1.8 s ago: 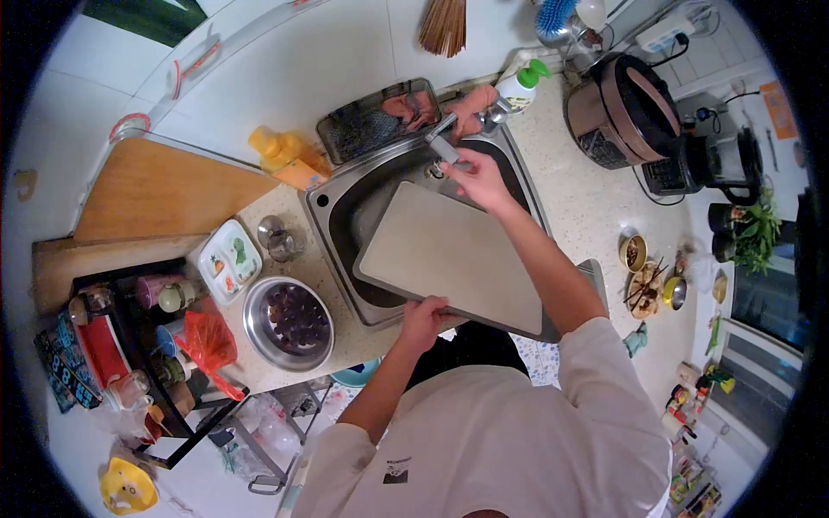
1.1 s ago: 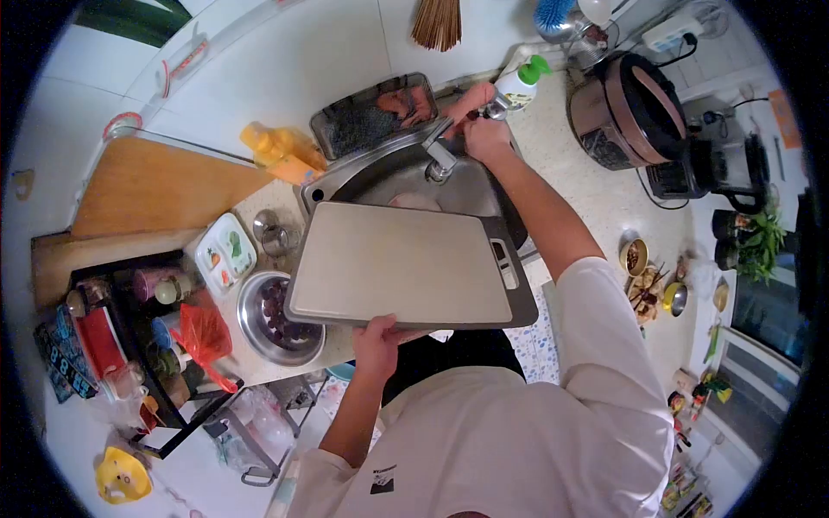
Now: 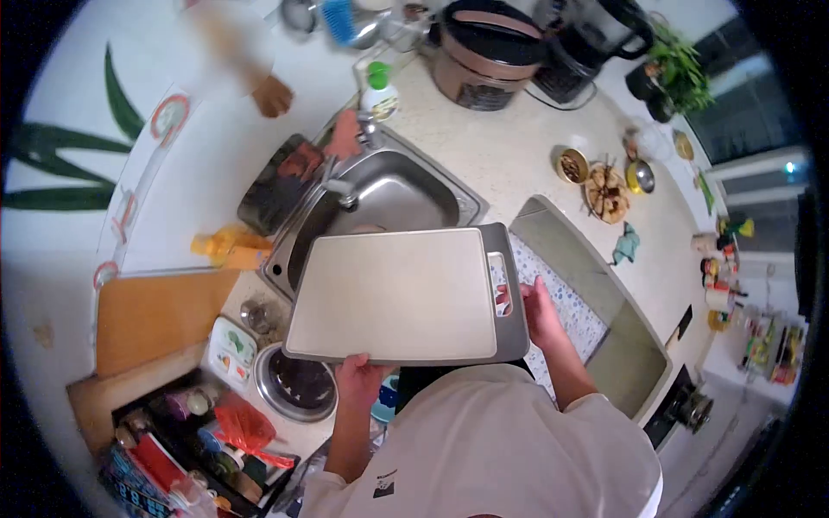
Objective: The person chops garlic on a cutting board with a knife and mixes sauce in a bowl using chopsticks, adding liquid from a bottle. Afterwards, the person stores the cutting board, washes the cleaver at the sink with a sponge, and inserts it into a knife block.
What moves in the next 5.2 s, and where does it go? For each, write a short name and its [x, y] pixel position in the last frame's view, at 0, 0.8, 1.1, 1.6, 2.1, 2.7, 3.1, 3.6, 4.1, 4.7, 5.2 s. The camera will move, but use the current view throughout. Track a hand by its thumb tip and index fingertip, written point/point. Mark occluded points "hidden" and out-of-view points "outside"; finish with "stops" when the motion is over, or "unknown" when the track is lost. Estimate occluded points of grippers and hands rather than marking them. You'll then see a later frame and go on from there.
beige cutting board with grey rim: [404, 295] [663, 328] [694, 332] [738, 296] [740, 277] [778, 285] [776, 296] [763, 292] [756, 295] [752, 296] [748, 295]
left hand: [363, 358]/[363, 329] [623, 344]/[625, 327] [670, 319]/[671, 316] [697, 277]/[692, 275] [729, 255]/[731, 245] [772, 271]/[771, 266] [772, 281]/[772, 277] [758, 280]/[757, 277] [752, 284]/[751, 280] [747, 286]/[745, 282] [747, 284]/[744, 279]
right hand: [537, 276]/[500, 285] [677, 384]/[681, 374] [694, 386]/[696, 386] [747, 332]/[749, 329] [760, 289]/[761, 280] unknown

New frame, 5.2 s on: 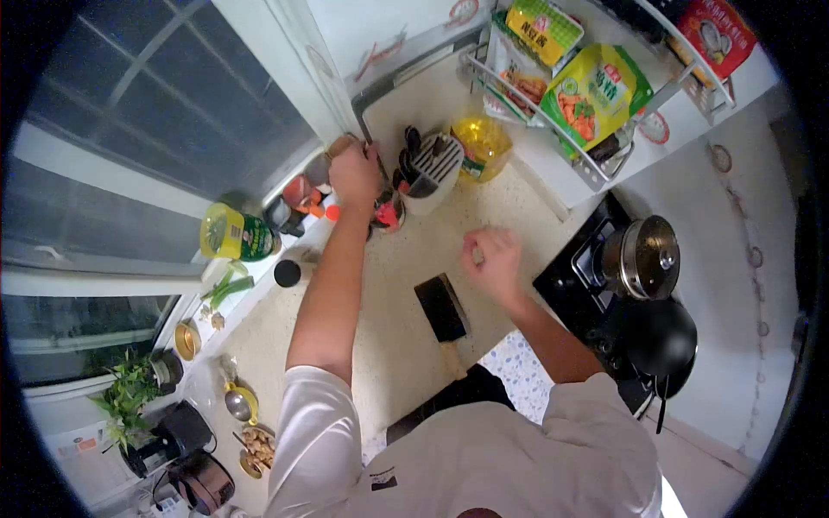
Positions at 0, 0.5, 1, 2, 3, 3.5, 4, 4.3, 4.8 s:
cleaver with wooden handle: [442, 313] [442, 314] [382, 366] outside outside outside outside outside outside
green dishcloth: [306, 445] [306, 445] [306, 445] [302, 448] outside outside outside outside outside
left hand: [375, 142]/[364, 151] [370, 302]/[377, 300] [383, 435]/[396, 430] outside outside outside outside outside outside
right hand: [466, 247]/[466, 240] [442, 368]/[464, 361] [408, 422]/[422, 413] [308, 463]/[290, 457] outside outside outside outside outside

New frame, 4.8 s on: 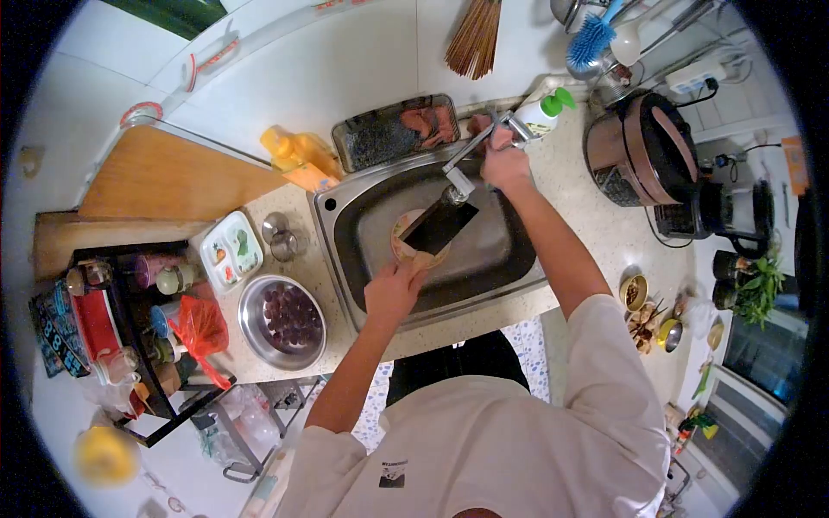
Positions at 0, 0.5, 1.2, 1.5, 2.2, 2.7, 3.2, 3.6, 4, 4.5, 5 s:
cleaver with wooden handle: [437, 231] [429, 247] [468, 267] [502, 259] [481, 249] [488, 251] [474, 242] [483, 263] [465, 269] [442, 282] [443, 286]
green dishcloth: [487, 171] [503, 182] [502, 246] [455, 267] [531, 261] [495, 246] [519, 239] [512, 229] [552, 183] [506, 135] [427, 129]
pink rag: [492, 132] [507, 154] [557, 189] [557, 189] [557, 189] [557, 189] [557, 189] [557, 189] [537, 190] [485, 152] hidden
left hand: [422, 274]/[410, 263] [412, 295]/[400, 283] [439, 313]/[434, 292] [457, 314]/[454, 291] [448, 292]/[446, 293] [451, 292]/[464, 302] [440, 288]/[450, 295] [447, 300]/[453, 316] [423, 318]/[425, 334] [404, 335]/[412, 349] [410, 342]/[412, 347]
right hand: [491, 162]/[494, 149] [511, 172]/[525, 161] [500, 256]/[503, 235] [471, 288]/[459, 269] [524, 281]/[527, 268] [505, 264]/[504, 257] [519, 248]/[524, 234] [508, 252]/[505, 243] [560, 197]/[563, 177] [518, 149]/[524, 127] [470, 164]/[463, 129]

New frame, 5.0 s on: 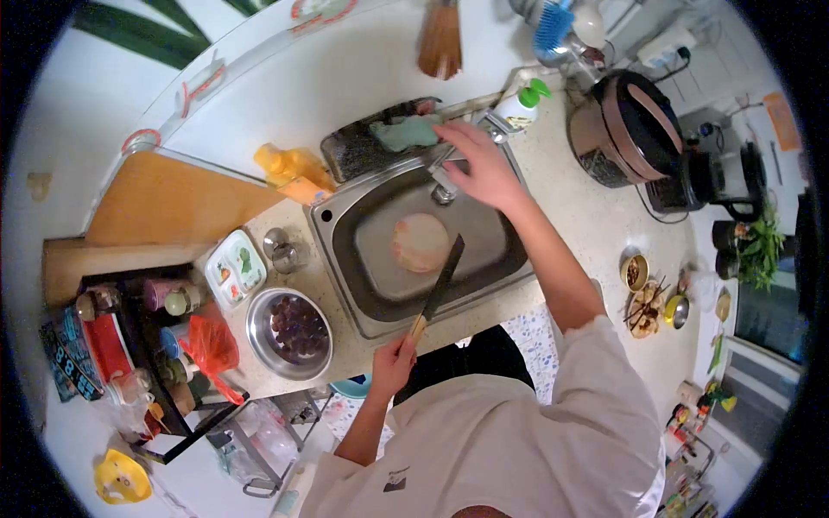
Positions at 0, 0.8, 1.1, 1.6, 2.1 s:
cleaver with wooden handle: [440, 282] [637, 433] [637, 480] [641, 501] [670, 479]
green dishcloth: [405, 132] [480, 203] [480, 203] hidden hidden
left hand: [413, 339]/[416, 346] [603, 440]/[606, 432] [615, 478]/[615, 471] [630, 498]/[636, 493] [660, 489]/[667, 483]
right hand: [451, 161]/[439, 129] [596, 454]/[614, 449] [610, 491]/[621, 491] [629, 499]/[640, 499] [658, 481]/[667, 483]

